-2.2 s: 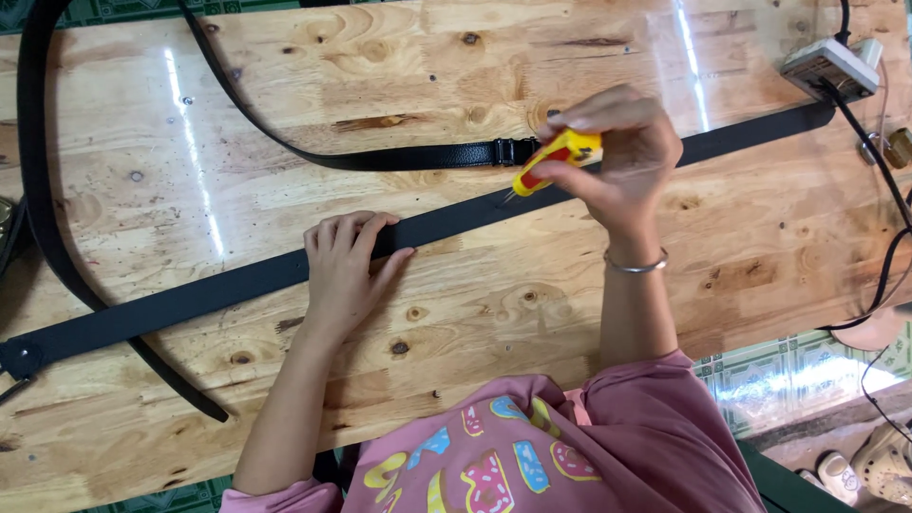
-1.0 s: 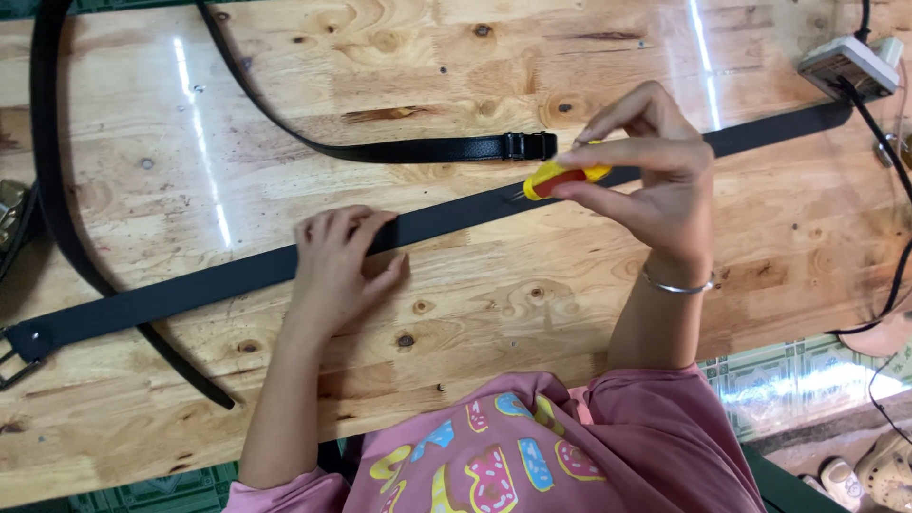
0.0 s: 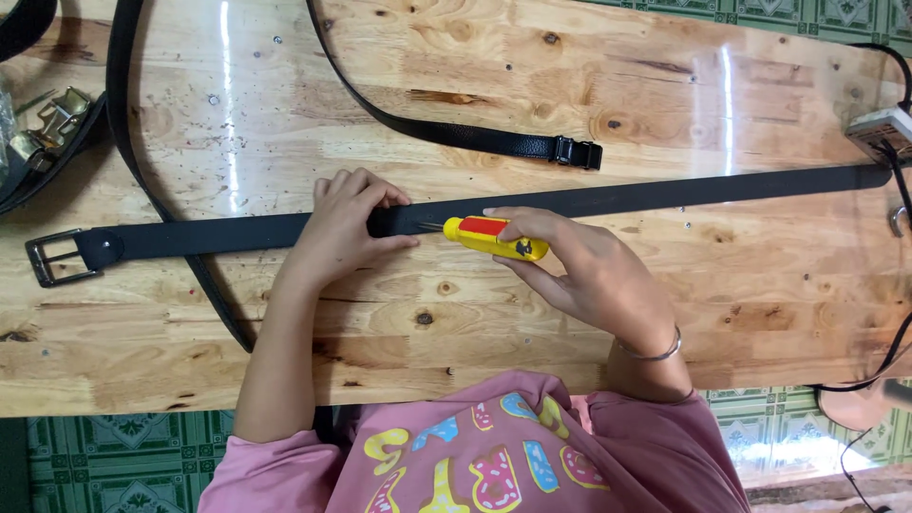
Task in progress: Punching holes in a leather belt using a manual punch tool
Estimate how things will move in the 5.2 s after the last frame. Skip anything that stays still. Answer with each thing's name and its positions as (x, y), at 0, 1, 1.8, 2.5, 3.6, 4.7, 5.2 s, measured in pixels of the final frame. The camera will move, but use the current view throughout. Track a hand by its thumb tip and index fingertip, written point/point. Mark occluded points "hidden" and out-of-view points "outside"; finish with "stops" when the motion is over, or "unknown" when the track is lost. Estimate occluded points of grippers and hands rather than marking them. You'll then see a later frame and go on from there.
yellow and red handled punch tool: (489, 235) (401, 215) (427, 268) (438, 230) (470, 187) (385, 232) (400, 219)
left hand: (417, 245)/(405, 206) (396, 246)/(380, 206) (381, 248)/(389, 195) (377, 245)/(388, 191) (377, 244)/(393, 196) (379, 241)/(380, 201) (377, 241)/(383, 194)
right hand: (514, 265)/(508, 226) (374, 224)/(380, 195) (424, 284)/(406, 255) (435, 248)/(430, 206) (440, 201)/(452, 143) (378, 252)/(348, 187) (395, 253)/(371, 174)

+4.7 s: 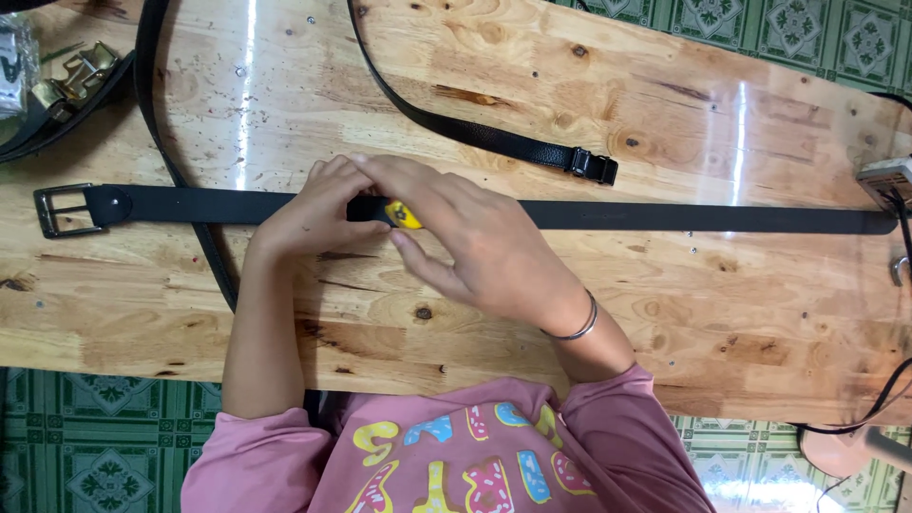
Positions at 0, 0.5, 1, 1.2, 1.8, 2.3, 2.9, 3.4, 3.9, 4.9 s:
yellow and red handled punch tool: (402, 214) (418, 202) (453, 216) (476, 209) (464, 208) (444, 204) (455, 208) (475, 178) (446, 183) (422, 212)
right hand: (392, 233)/(371, 164) (408, 236)/(395, 153) (445, 234)/(444, 190) (463, 228)/(464, 181) (452, 225)/(448, 181) (445, 224)/(423, 166) (437, 225)/(464, 192) (452, 194)/(487, 157) (418, 190)/(421, 142) (395, 238)/(418, 185)

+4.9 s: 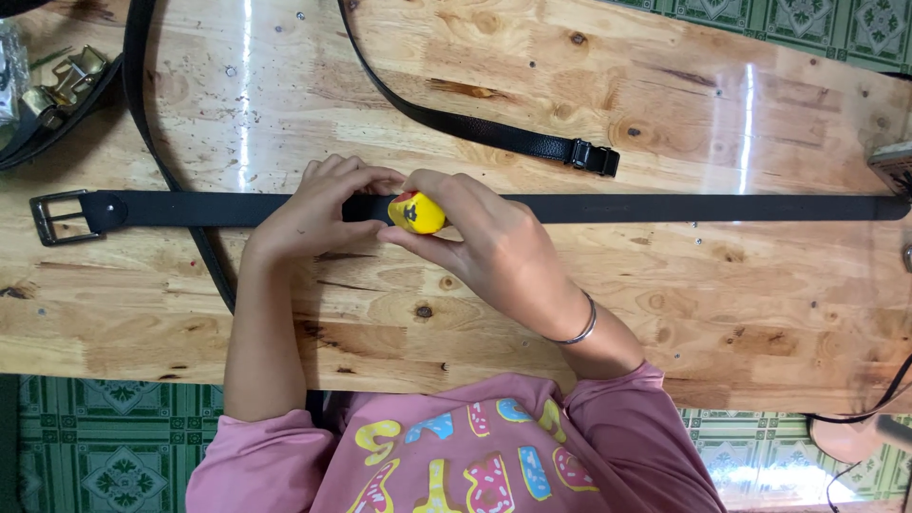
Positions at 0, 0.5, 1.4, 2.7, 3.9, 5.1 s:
yellow and red handled punch tool: (415, 212) (420, 208) (447, 197) (642, 214) (714, 195) (741, 217)
right hand: (388, 240)/(410, 185) (412, 231)/(402, 173) (437, 219)/(438, 172) (626, 235)/(650, 197) (697, 200)/(724, 190) (729, 215)/(766, 216)

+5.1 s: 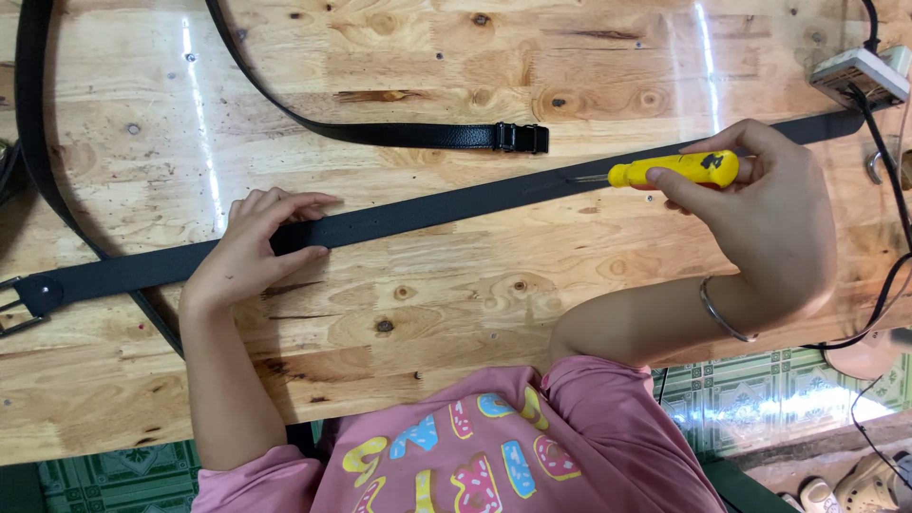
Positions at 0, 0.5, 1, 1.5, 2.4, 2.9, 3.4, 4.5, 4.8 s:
yellow and red handled punch tool: (665, 171) (669, 164) (645, 168) (668, 153) (641, 148) (608, 150) (634, 151) (694, 192) (684, 184)
right hand: (652, 172)/(690, 165) (655, 143)/(709, 171) (626, 155)/(680, 172) (667, 115)/(692, 165) (633, 153)/(659, 118) (594, 147)/(624, 112) (655, 162)/(643, 97) (698, 200)/(715, 167) (692, 191)/(702, 158)

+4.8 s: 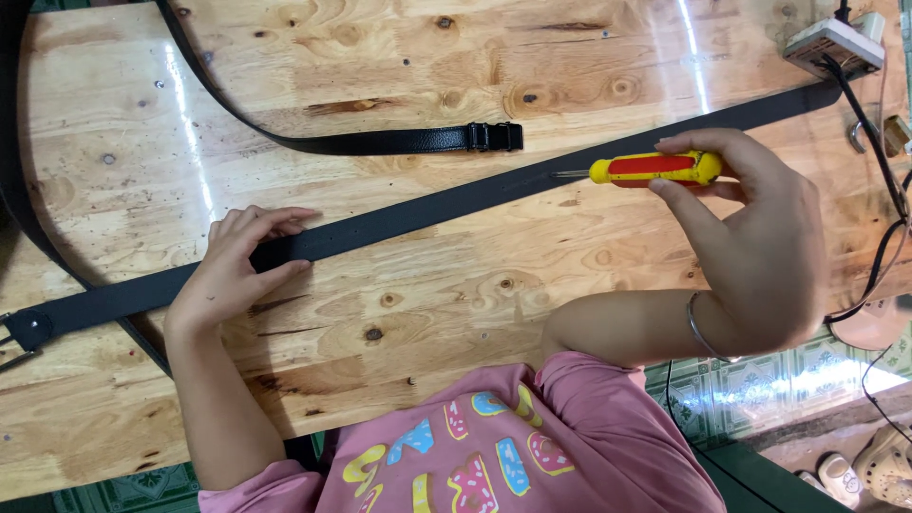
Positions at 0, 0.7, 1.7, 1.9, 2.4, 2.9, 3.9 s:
yellow and red handled punch tool: (650, 170) (634, 139) (644, 138) (642, 149) (606, 155) (597, 149) (576, 160)
right hand: (659, 176)/(665, 142) (651, 103)/(656, 91) (655, 148)/(659, 105) (674, 156)/(658, 126) (643, 165)/(608, 136) (595, 138)/(605, 117) (587, 171)/(588, 131)

